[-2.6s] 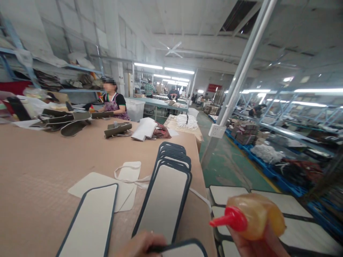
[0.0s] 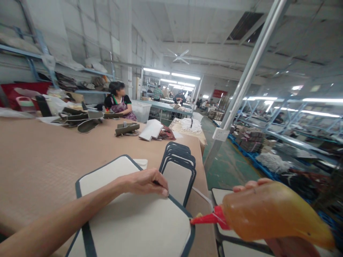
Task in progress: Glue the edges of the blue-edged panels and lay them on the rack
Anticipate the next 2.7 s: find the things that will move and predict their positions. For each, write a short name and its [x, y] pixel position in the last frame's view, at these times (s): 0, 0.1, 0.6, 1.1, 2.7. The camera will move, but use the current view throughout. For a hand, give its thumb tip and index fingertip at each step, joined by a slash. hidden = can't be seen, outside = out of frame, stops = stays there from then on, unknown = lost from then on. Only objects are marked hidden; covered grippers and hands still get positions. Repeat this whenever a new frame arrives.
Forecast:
amber glue bottle with red nozzle: [268, 213] [267, 213] [254, 211] [248, 215] [243, 211]
blue-edged cream panel: [131, 218] [131, 216] [130, 209] [130, 212] [134, 211]
left hand: [172, 196]/[163, 202] [172, 194]/[161, 200] [167, 183]/[153, 186] [164, 178]/[154, 184] [155, 167]/[146, 174]
right hand: [281, 190]/[263, 184] [281, 192]/[264, 185] [258, 209]/[256, 186] [262, 198]/[247, 191] [248, 215]/[248, 197]

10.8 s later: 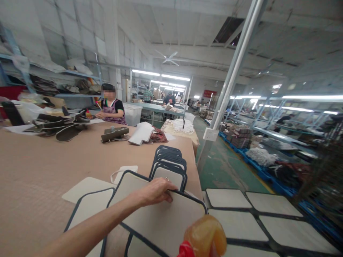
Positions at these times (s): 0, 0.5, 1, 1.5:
blue-edged cream panel: [158, 214] [134, 221] [127, 230] [129, 231]
left hand: [170, 200]/[175, 199] [154, 203]/[160, 201] [152, 209]/[158, 206] [152, 205]/[158, 204]

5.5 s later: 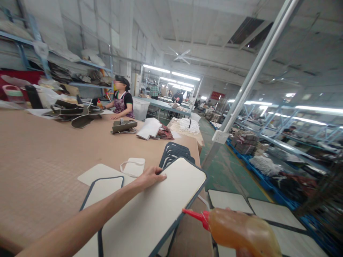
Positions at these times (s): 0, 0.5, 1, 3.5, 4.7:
amber glue bottle with red nozzle: hidden hidden [245, 236] hidden [218, 209]
blue-edged cream panel: [150, 213] [159, 203] [161, 199] [160, 187] [164, 195]
left hand: [168, 179]/[167, 181] [176, 170]/[174, 171] [177, 166]/[175, 167] [166, 169]/[165, 170] [170, 172]/[171, 170]

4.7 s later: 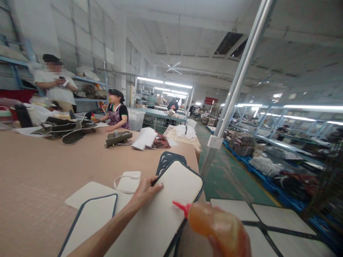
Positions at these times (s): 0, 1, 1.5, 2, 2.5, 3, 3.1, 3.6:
amber glue bottle with red nozzle: [214, 225] [217, 205] [234, 223] [273, 222] [260, 224] [264, 215] [255, 210] [250, 233]
blue-edged cream panel: [158, 213] [160, 212] [151, 211] [132, 233] [124, 239] [126, 244] [126, 246] [121, 233]
left hand: [163, 186]/[166, 183] [164, 184]/[167, 181] [157, 184]/[160, 180] [148, 200]/[157, 194] [145, 204]/[153, 199] [144, 209]/[154, 200] [145, 210]/[154, 204] [142, 200]/[148, 195]
right hand: [211, 222]/[218, 214] [207, 211]/[230, 202] [229, 226]/[244, 210] [276, 224]/[272, 197] [269, 232]/[258, 195] [269, 222]/[262, 189] [260, 218]/[254, 184] [270, 240]/[247, 201]

